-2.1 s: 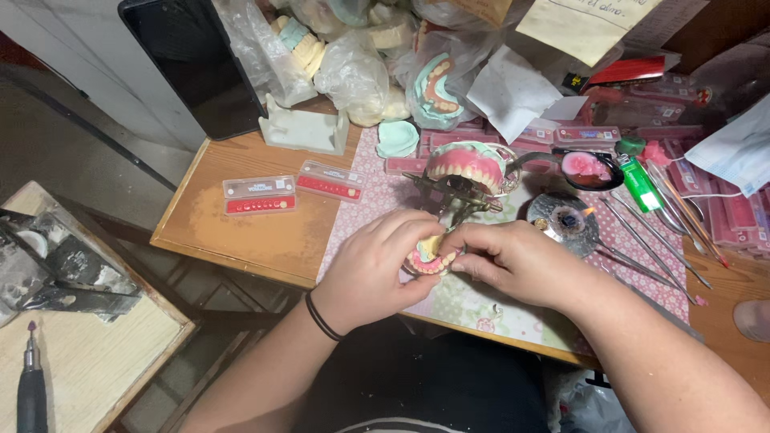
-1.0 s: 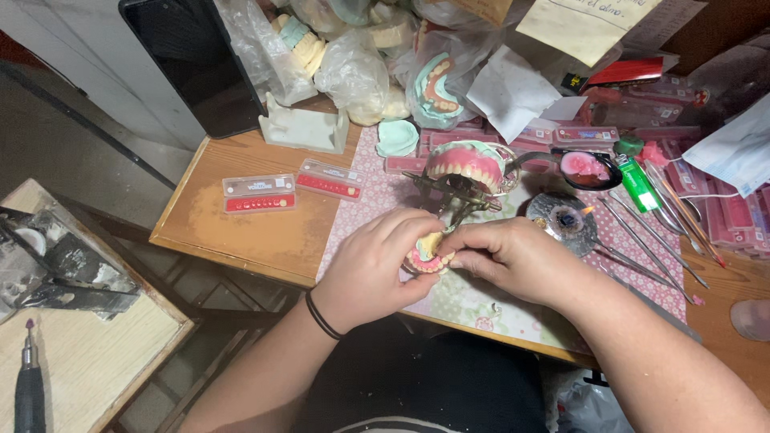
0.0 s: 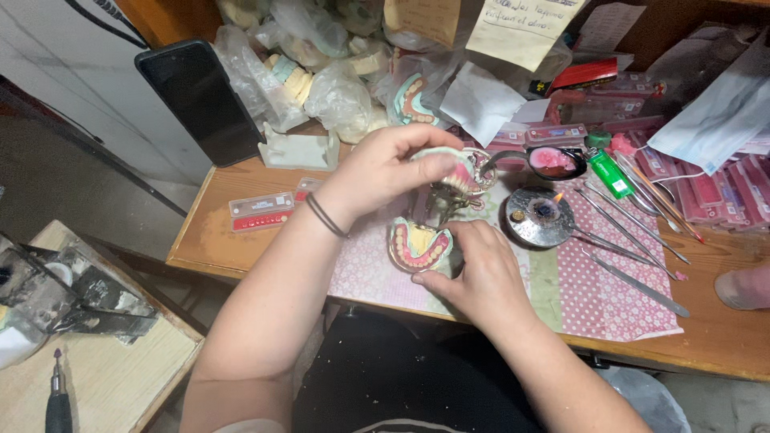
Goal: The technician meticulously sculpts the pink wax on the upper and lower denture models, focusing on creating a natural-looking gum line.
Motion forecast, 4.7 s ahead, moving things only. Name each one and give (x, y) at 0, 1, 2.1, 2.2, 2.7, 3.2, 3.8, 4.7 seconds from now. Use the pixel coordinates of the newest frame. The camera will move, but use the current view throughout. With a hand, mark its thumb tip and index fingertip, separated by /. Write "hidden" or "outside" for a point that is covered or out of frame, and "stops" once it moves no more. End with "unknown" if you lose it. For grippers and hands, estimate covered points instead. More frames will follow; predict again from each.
articulator with upper and lower denture models: (436, 214) (449, 243) (440, 245) (445, 243) (438, 245) (433, 246) stops
left hand: (455, 154)/(461, 144) (430, 282)/(451, 197) (455, 292)/(442, 213) (453, 288)/(442, 211) (450, 294)/(435, 215) (445, 293)/(436, 214) (451, 298)/(430, 215) (449, 296)/(430, 217)
right hand: (424, 278)/(444, 227) (439, 297)/(468, 256) (435, 306)/(464, 251) (433, 301)/(468, 249) (429, 304)/(462, 248) (437, 297)/(466, 242) (446, 296)/(461, 243) (445, 299)/(458, 245)

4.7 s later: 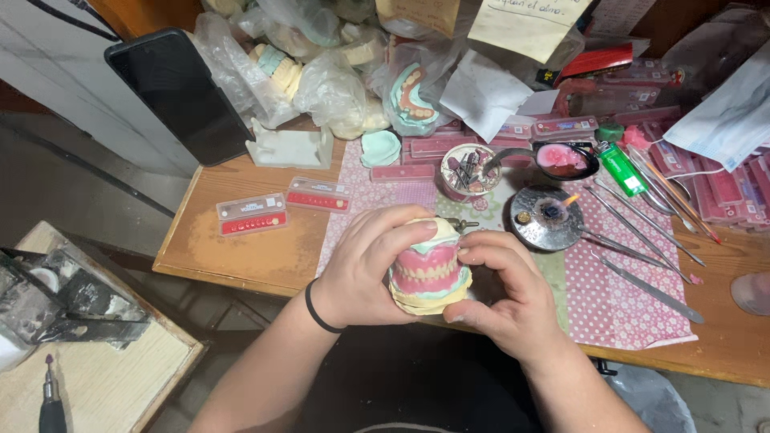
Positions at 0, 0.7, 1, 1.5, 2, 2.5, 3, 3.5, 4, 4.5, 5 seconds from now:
articulator with upper and lower denture models: (430, 261) (428, 261) (429, 259) (361, 206) (330, 193) (422, 241) (448, 255) (450, 255) (453, 253) stops
plastic torch bottle with pink liquid: (753, 293) (753, 293) (753, 293) (753, 293) (753, 293) (753, 293) (753, 293) (753, 293) (753, 293) (753, 293) outside
left hand: (453, 312)/(432, 228) (448, 316)/(431, 229) (450, 316)/(427, 228) (393, 235)/(320, 174) (369, 221)/(285, 162) (442, 280)/(410, 215) (462, 294)/(446, 231) (450, 296)/(434, 243) (456, 300)/(458, 254) (453, 316)/(461, 251) (461, 315)/(444, 239)
right hand: (449, 315)/(462, 256) (448, 314)/(461, 256) (451, 313)/(471, 250) (487, 252)/(514, 248) (341, 333)/(360, 249) (523, 356)/(587, 296) (743, 380)/(741, 414) (506, 323)/(525, 283) (432, 314)/(464, 239) (450, 317)/(479, 244) outside

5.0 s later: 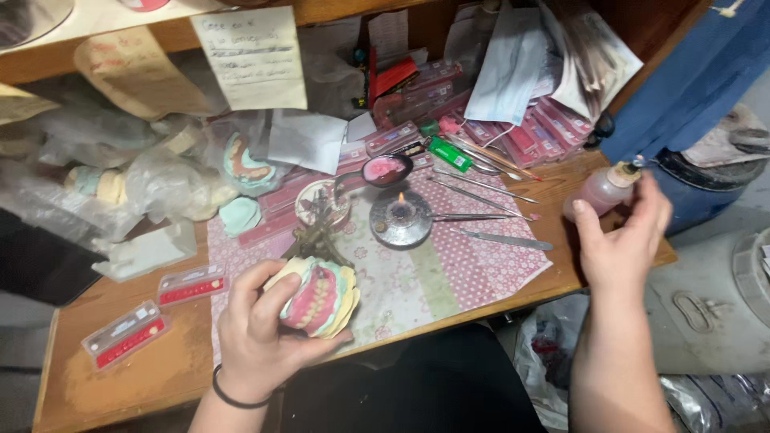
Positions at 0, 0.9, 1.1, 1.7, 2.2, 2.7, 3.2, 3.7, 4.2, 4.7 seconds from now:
plastic torch bottle with pink liquid: (604, 191) (396, 293) (397, 286) (491, 235) (585, 196) (578, 186) stops
small pink wax scrap: (534, 216) (534, 216) (534, 216) (534, 216) (534, 216) (534, 216) (534, 216) (663, 247) hidden hidden
left hand: (349, 334)/(292, 277) (346, 327)/(289, 289) (347, 328)/(293, 290) (341, 335)/(286, 294) (343, 333)/(289, 292) (344, 335)/(286, 294) (344, 335)/(287, 294) (339, 333)/(281, 297) (346, 340)/(292, 295) (341, 339)/(301, 313)
right hand: (579, 207)/(649, 175) (383, 324)/(388, 275) (384, 314)/(391, 267) (477, 254)/(496, 218) (567, 209)/(596, 181) (573, 222)/(566, 215) (550, 241)/(552, 228) (685, 277)/(681, 258) (595, 242)/(604, 243) (336, 358)/(330, 259)

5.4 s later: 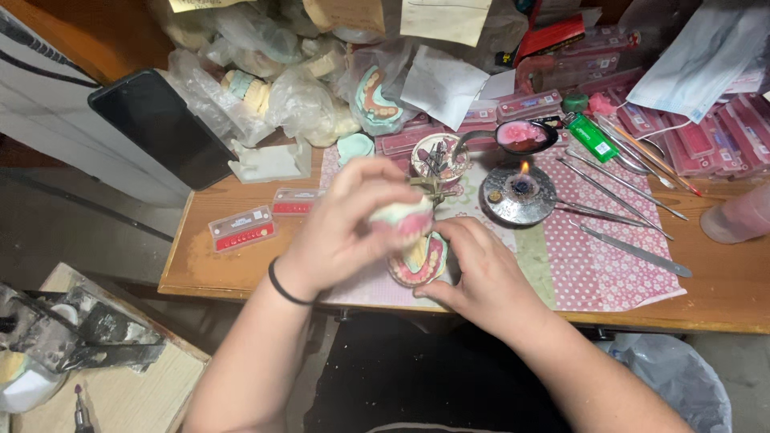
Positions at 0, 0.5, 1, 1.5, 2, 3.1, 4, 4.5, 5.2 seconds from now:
articulator with upper and lower denture models: (415, 231) (420, 215) (416, 213) stops
metal wax spatula: (608, 215) (608, 215) (585, 210) (586, 210) (586, 226) (575, 250) (488, 281) (487, 286) (488, 291)
left hand: (411, 237)/(420, 197) (412, 152)/(427, 145) (409, 135)/(424, 144) (415, 194)/(408, 144) (418, 184)/(416, 148) (436, 291)/(409, 254) (425, 274)/(413, 262) stops
right hand: (418, 294)/(432, 226) (467, 270)/(468, 234) (613, 219)/(599, 222) (585, 232)/(584, 200) (561, 211)/(558, 193) (551, 236)/(543, 217) (462, 276)/(477, 281) (462, 282)/(476, 284) (464, 286)/(480, 290)

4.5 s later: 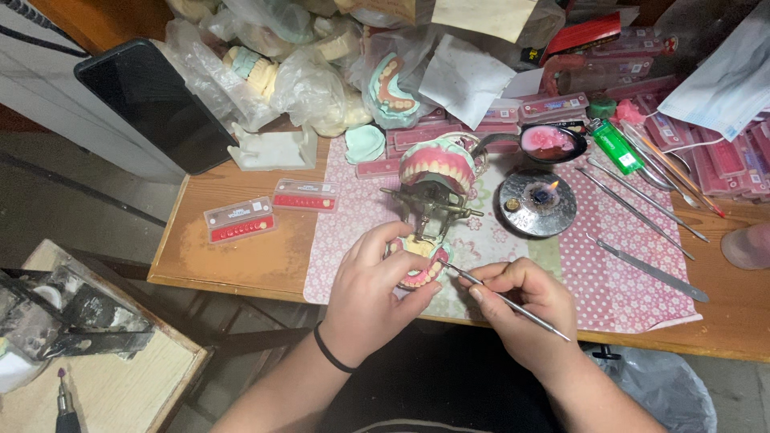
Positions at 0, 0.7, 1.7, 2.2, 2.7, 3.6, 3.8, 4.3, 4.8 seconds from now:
metal wax spatula: (505, 301) (506, 306) (492, 314) (487, 314) (502, 308) (474, 307) (483, 303) (602, 275) (650, 190)
right hand: (475, 292)/(491, 295) (478, 296)/(495, 301) (467, 302)/(489, 308) (464, 302)/(482, 307) (475, 296)/(494, 304) (461, 305)/(479, 310) (471, 300)/(491, 308) (561, 244)/(578, 256) (637, 177)/(635, 176)

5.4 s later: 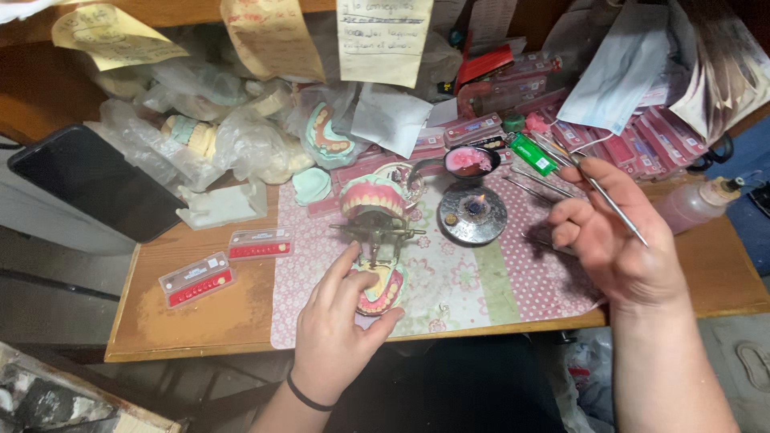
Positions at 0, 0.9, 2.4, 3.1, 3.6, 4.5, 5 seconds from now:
plastic torch bottle with pink liquid: (695, 204) (695, 204) (444, 303) (462, 294) (707, 227) (670, 234) (670, 234)
metal wax spatula: (605, 196) (550, 230) stops
flat steel scalpel: (556, 249) (556, 249) (556, 249) (556, 249) (556, 249) (543, 276) (415, 290)
left hand: (399, 310)/(372, 287) (399, 311)/(365, 270) (401, 308)/(355, 254) (400, 311)/(356, 255) (401, 311)/(360, 255) (399, 310)/(375, 298) (392, 305)/(384, 291)
right hand: (633, 260)/(586, 163) (574, 225)/(573, 224) (438, 325)/(448, 279) (455, 315)/(462, 272) (685, 234)/(716, 213) (585, 285)/(563, 275) (452, 310)/(441, 288)

